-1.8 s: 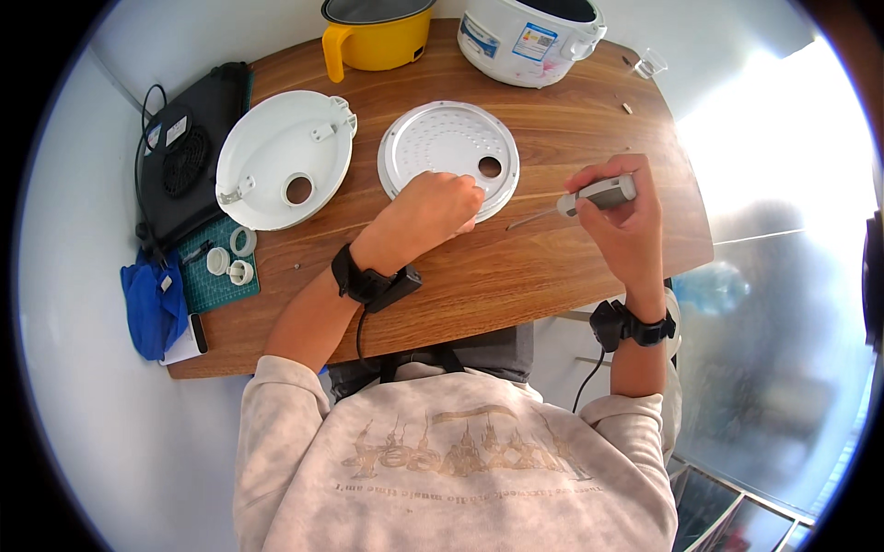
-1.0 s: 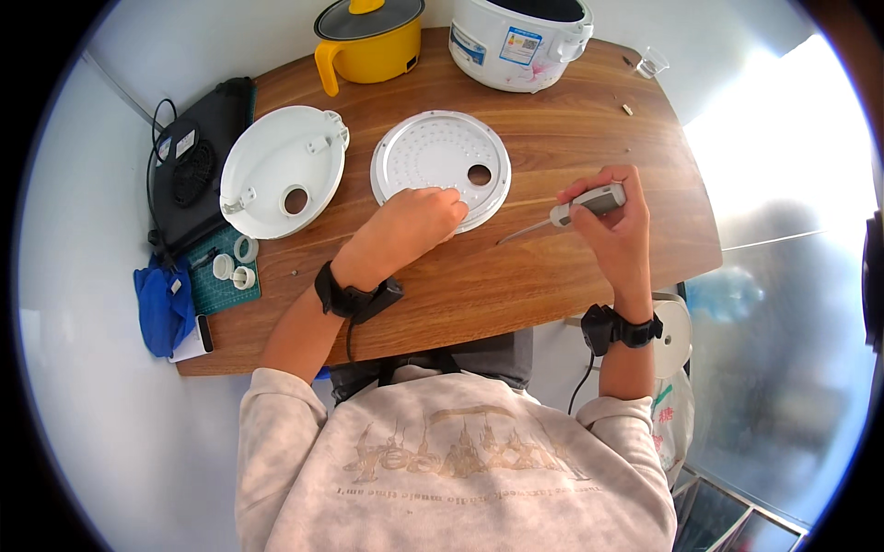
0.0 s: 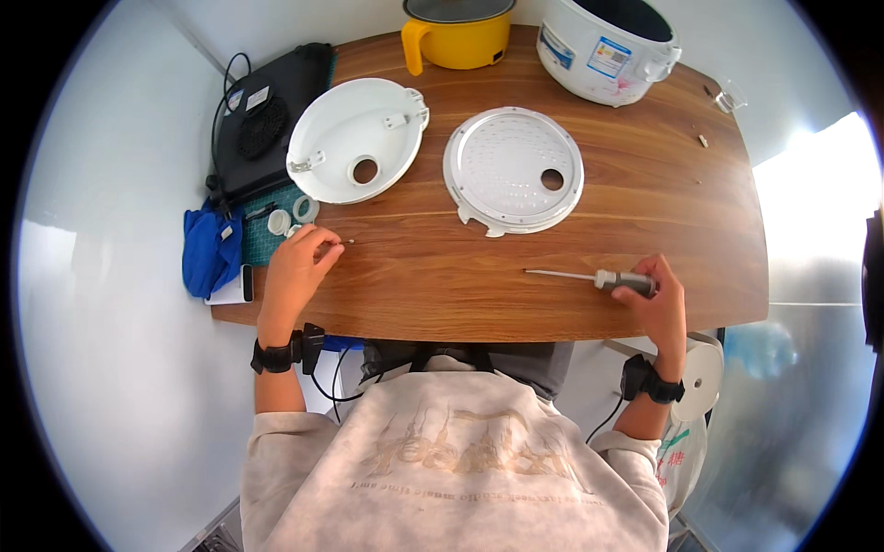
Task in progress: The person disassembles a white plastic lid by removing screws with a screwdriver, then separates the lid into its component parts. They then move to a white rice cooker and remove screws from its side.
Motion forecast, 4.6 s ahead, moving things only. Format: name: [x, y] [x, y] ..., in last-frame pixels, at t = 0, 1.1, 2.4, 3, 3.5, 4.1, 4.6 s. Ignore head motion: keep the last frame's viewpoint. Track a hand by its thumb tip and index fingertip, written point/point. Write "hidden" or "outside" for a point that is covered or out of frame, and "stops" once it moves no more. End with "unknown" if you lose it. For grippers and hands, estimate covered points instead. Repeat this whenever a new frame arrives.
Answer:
screwdriver with grey and white handle: [602, 279] [687, 237] [679, 233] stops
dimpled metal lid plate: [514, 167] [514, 167] [515, 168] [514, 166] [522, 138] [340, 93] [352, 138]
left hand: [340, 248]/[335, 243] [398, 246]/[400, 230] [461, 176]/[448, 163] [458, 173]/[446, 145] [464, 157]/[454, 130] [298, 160]/[292, 166] [328, 182]/[335, 172]
right hand: [616, 287]/[638, 272] [686, 248]/[692, 251] [573, 168]/[587, 162] [569, 172]/[580, 170] [598, 137]/[590, 150] [581, 155]/[587, 156] [569, 169]/[580, 162]

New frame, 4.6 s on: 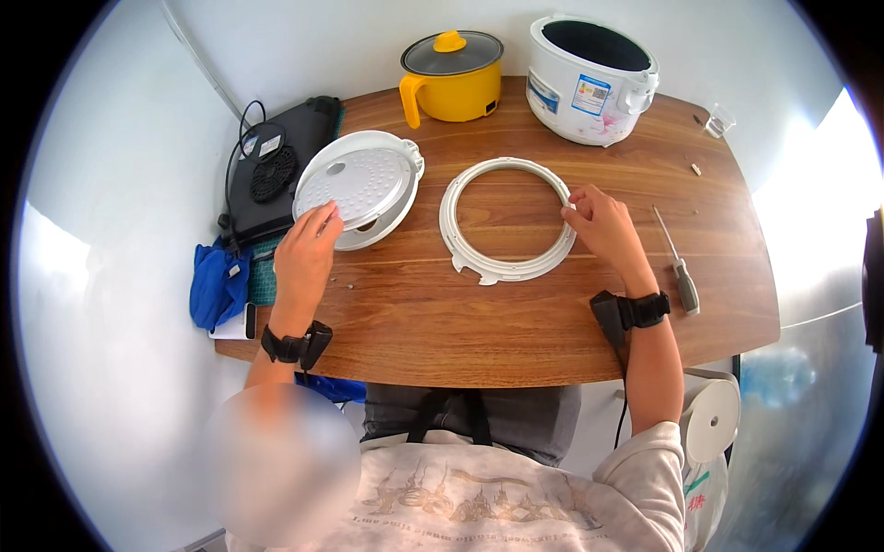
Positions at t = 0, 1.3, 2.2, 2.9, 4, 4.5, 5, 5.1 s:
white plastic lid ring: [508, 219] [520, 242] [507, 243] stops
translucent silicone gasket: [508, 218] [520, 242] [508, 241] [508, 244] [506, 242] [512, 211] [437, 161] [402, 134]
left hand: [330, 228]/[337, 218] [472, 239]/[450, 221] [476, 283]/[481, 266] [485, 298]/[492, 288] [493, 268]/[487, 269] [475, 207]/[473, 216] [344, 82]/[374, 97] [313, 84]/[341, 95]
right hand: [563, 213]/[575, 205] [575, 230]/[589, 236] [554, 275]/[543, 260] [547, 288]/[544, 284] [540, 273]/[534, 278] [563, 197]/[564, 210] [554, 222]/[567, 217] [558, 223]/[573, 214]

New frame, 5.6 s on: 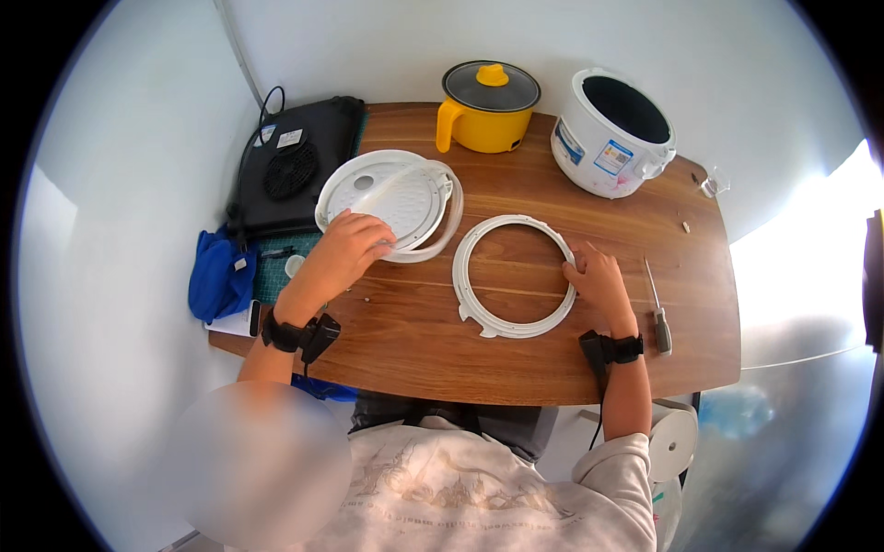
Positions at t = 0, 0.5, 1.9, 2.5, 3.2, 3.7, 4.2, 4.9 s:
screwdriver with grey and white handle: [659, 312] [659, 312] [659, 312] [659, 312] [657, 311] [658, 323] [630, 360] [610, 359]
white plastic lid ring: [515, 276] [526, 270] [405, 193] stops
white rice cooker body: [612, 134] [612, 134] [613, 135] [578, 203] [565, 203] [564, 201] [570, 205] [574, 205]
left hand: [385, 248]/[386, 240] [330, 288]/[332, 281] [353, 338]/[358, 332] [418, 322]/[430, 313] [658, 250]/[622, 207] [652, 241]/[616, 229] [656, 240]/[620, 246] [662, 237]/[621, 243]
right hand: [567, 265]/[572, 251] [592, 260]/[592, 241] [637, 161]/[634, 141] [588, 251]/[590, 232] [646, 326]/[666, 318] [651, 330]/[660, 329] [629, 364]/[624, 352] [605, 365]/[605, 343]

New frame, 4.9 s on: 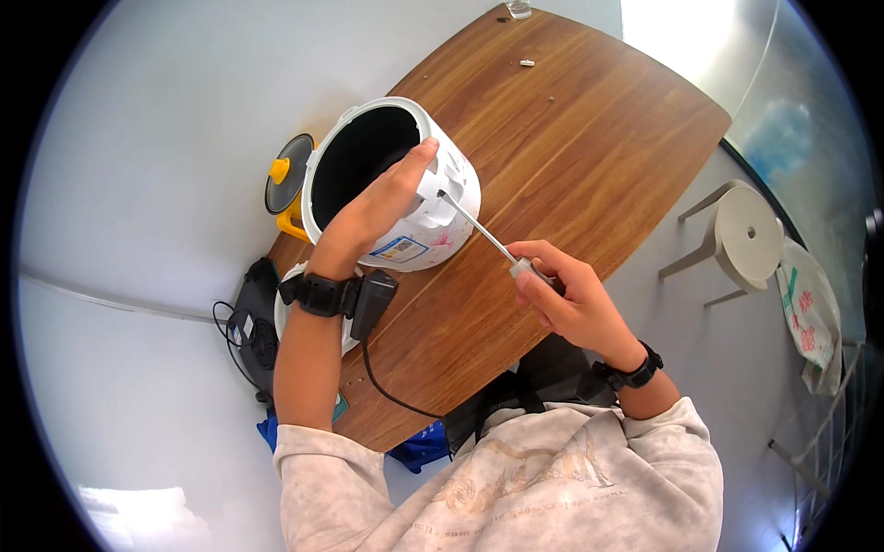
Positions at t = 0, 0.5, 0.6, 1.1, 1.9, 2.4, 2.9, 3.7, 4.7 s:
screwdriver with grey and white handle: [521, 268] [511, 277] [514, 276] [541, 223] [560, 230] [558, 268] [529, 278] [529, 276] [480, 300]
left hand: [430, 134]/[443, 166] [432, 141]/[445, 169] [432, 146]/[443, 173] [434, 151]/[441, 179] [441, 193]/[451, 173] [438, 161]/[442, 179] [440, 157]/[439, 174] [439, 163]/[444, 166] [435, 154]/[440, 174]
right hand: [519, 278]/[507, 256] [507, 291]/[504, 268] [512, 289]/[507, 266] [554, 245]/[529, 214] [567, 247]/[556, 213] [556, 275]/[548, 254] [533, 281]/[514, 269] [534, 277]/[514, 269] [489, 285]/[451, 284]

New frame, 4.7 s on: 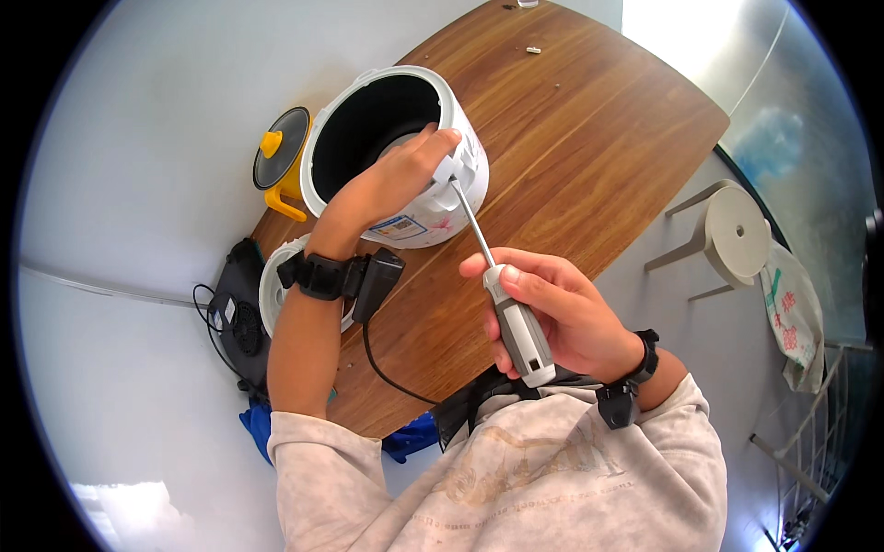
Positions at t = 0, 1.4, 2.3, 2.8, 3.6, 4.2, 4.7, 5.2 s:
screwdriver with grey and white handle: [497, 280] [531, 260] [523, 276] [525, 275] [542, 249] [552, 269] [538, 271] [532, 275]
left hand: [450, 128]/[448, 151] [462, 140]/[456, 150] [458, 133]/[454, 154] [459, 131]/[454, 154] [445, 157]/[461, 138] [451, 127]/[449, 149] stops
right hand: [511, 263]/[465, 263] [530, 269]/[525, 271] [520, 280]/[522, 282] [525, 275]/[522, 278] [540, 262]/[523, 224] [553, 273]/[544, 252] [548, 256]/[519, 266] [544, 254]/[509, 267]

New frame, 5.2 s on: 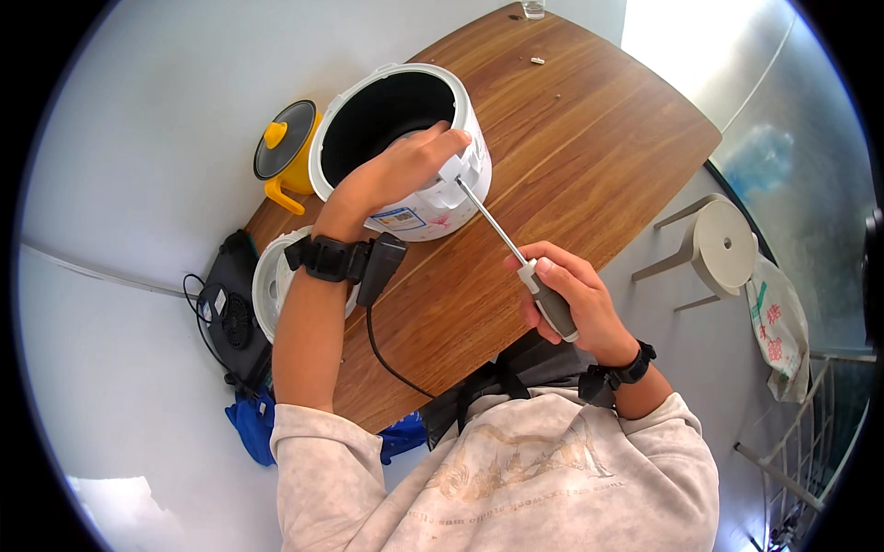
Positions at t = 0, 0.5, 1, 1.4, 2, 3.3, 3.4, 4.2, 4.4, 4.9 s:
screwdriver with grey and white handle: [530, 273] [537, 264] [539, 262] [538, 263] [535, 263] [538, 251] [539, 252] [532, 262] [531, 262] [541, 254]
right hand: [543, 253]/[508, 265] [550, 242]/[512, 256] [554, 240]/[515, 253] [553, 241]/[515, 255] [547, 242]/[511, 254] [547, 249]/[523, 252] [546, 250]/[522, 252] [541, 256]/[515, 258] [540, 257]/[515, 259] [539, 262]/[530, 229]

